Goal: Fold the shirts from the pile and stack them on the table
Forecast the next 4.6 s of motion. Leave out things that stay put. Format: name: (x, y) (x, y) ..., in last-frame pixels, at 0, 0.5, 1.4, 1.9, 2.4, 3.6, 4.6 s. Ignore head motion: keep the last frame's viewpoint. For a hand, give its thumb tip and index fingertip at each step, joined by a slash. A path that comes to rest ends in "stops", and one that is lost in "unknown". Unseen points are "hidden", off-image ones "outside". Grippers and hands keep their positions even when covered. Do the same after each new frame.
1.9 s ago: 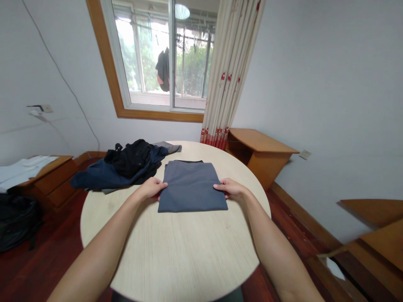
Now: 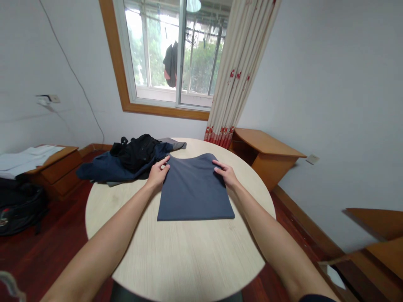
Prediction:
left hand: (170, 165)/(168, 157) (173, 172)/(172, 164) (172, 165)/(170, 161) (172, 160)/(170, 154) (185, 171)/(184, 164) (180, 166)/(180, 160) (170, 177)/(168, 170)
right hand: (213, 167)/(211, 160) (210, 171)/(210, 166) (211, 169)/(210, 164) (212, 169)/(210, 161) (210, 171)/(208, 163) (207, 171)/(206, 166) (210, 173)/(210, 168)

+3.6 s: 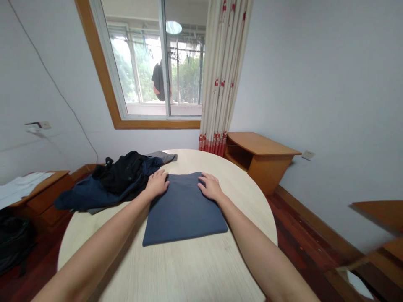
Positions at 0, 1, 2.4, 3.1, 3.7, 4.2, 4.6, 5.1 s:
slate gray shirt: (184, 207) (184, 204) (182, 205) (183, 204) (189, 203) (185, 203) (184, 204) (183, 189)
left hand: (170, 181)/(170, 174) (158, 195)/(158, 187) (166, 202)/(167, 193) (166, 202)/(167, 193) (166, 203)/(168, 193) (155, 204)/(159, 195) (158, 215)/(166, 208) (157, 192)/(154, 199)
right hand: (198, 184)/(197, 178) (202, 184)/(203, 179) (180, 205)/(181, 192) (182, 195)/(181, 186) (205, 178)/(207, 174) (212, 197)/(207, 182) (214, 207)/(203, 196) (207, 185)/(209, 190)

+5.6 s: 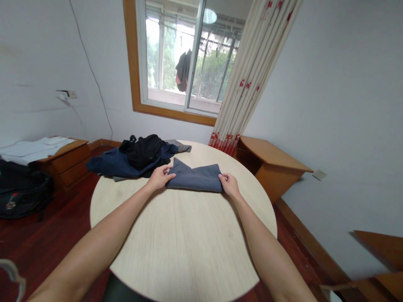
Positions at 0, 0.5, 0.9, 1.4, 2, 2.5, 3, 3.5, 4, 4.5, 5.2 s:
slate gray shirt: (195, 177) (194, 177) (194, 177) (200, 190) (198, 191) (201, 191) (202, 193) (200, 192) (199, 183) (193, 188) (193, 189)
left hand: (176, 174)/(173, 168) (174, 181)/(171, 171) (172, 183)/(171, 167) (179, 200)/(178, 201) (199, 202)/(199, 189) (196, 198)/(193, 184) (196, 199)/(194, 185) (197, 202)/(197, 188) (183, 195)/(189, 183) (166, 177)/(170, 170) (177, 180)/(175, 172)
right hand: (218, 175)/(219, 178) (217, 181)/(221, 180) (218, 186)/(225, 186) (229, 185)/(229, 185) (210, 179)/(211, 174) (198, 187)/(195, 178) (200, 181)/(199, 176) (212, 177)/(212, 174) (221, 180)/(220, 177) (214, 203)/(214, 203) (215, 191)/(220, 191)

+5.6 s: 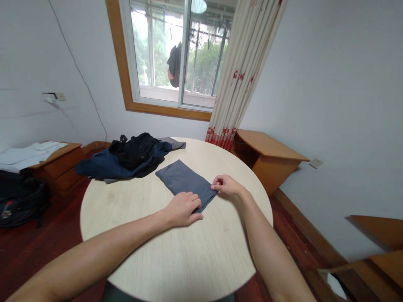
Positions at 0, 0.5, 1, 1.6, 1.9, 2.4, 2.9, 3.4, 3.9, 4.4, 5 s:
left hand: (205, 219)/(198, 210) (199, 213)/(196, 214) (196, 215)/(196, 214) (199, 204)/(200, 191) (198, 203)/(198, 190) (179, 183)/(174, 173) (176, 181)/(173, 172) (180, 185)/(175, 172) (173, 179)/(168, 169) (168, 179)/(166, 176) (166, 177)/(165, 173)
right hand: (210, 189)/(214, 188) (212, 192)/(218, 192) (212, 190)/(219, 190) (195, 182)/(194, 175) (196, 182)/(196, 176) (197, 182)/(197, 176) (191, 183)/(191, 177) (186, 197)/(187, 179) stops

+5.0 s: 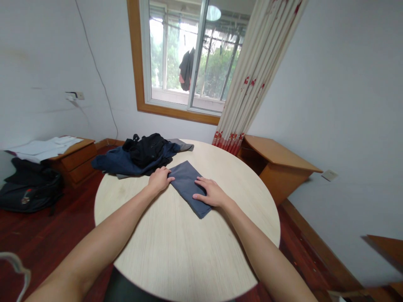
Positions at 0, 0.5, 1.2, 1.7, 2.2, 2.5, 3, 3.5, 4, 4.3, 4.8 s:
slate gray shirt: (192, 187) (194, 186) (196, 185) (241, 177) (249, 177) (253, 177) stops
black shirt with striped cuffs: (145, 149) (145, 149) (145, 149) (145, 149) (145, 149) (145, 149) (145, 149) (145, 149) (150, 149) (166, 161) (165, 168)
left hand: (174, 177)/(173, 173) (174, 176)/(171, 169) (174, 174)/(170, 166) (174, 175)/(171, 168) (176, 177)/(173, 171) (175, 175)/(174, 178) (163, 160)/(165, 163) (152, 164)/(153, 158) (161, 159)/(164, 160) (187, 174)/(187, 178) (197, 194)/(191, 200)
right hand: (191, 198)/(192, 182) (182, 210)/(179, 188) (186, 203)/(182, 186) (226, 180)/(228, 172) unknown

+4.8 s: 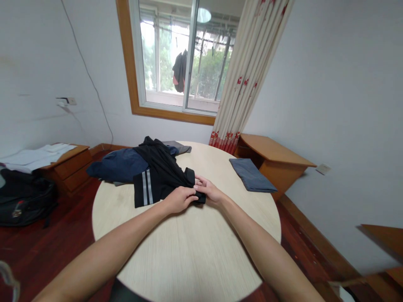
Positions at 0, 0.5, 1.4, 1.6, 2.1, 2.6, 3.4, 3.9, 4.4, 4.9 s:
black shirt with striped cuffs: (164, 173) (168, 176) (193, 191) (196, 196) (197, 199) (192, 194) (193, 188) (184, 177) (182, 178) (197, 175)
left hand: (197, 197)/(192, 203) (169, 175)/(176, 172) (201, 203)/(203, 202) (187, 192)/(191, 185) (183, 199)/(183, 180) (176, 182)/(172, 179) (173, 170)/(171, 171) (163, 166)/(157, 159) (162, 166)/(158, 160) (167, 167)/(166, 169)
right hand: (194, 189)/(190, 177) (195, 194)/(190, 188) (227, 170)/(225, 169) (234, 170)/(233, 167) (225, 175)/(228, 176) (211, 189)/(217, 189) (215, 179)/(215, 173) (212, 181)/(212, 175) (204, 195)/(198, 178) (236, 172)/(236, 167)

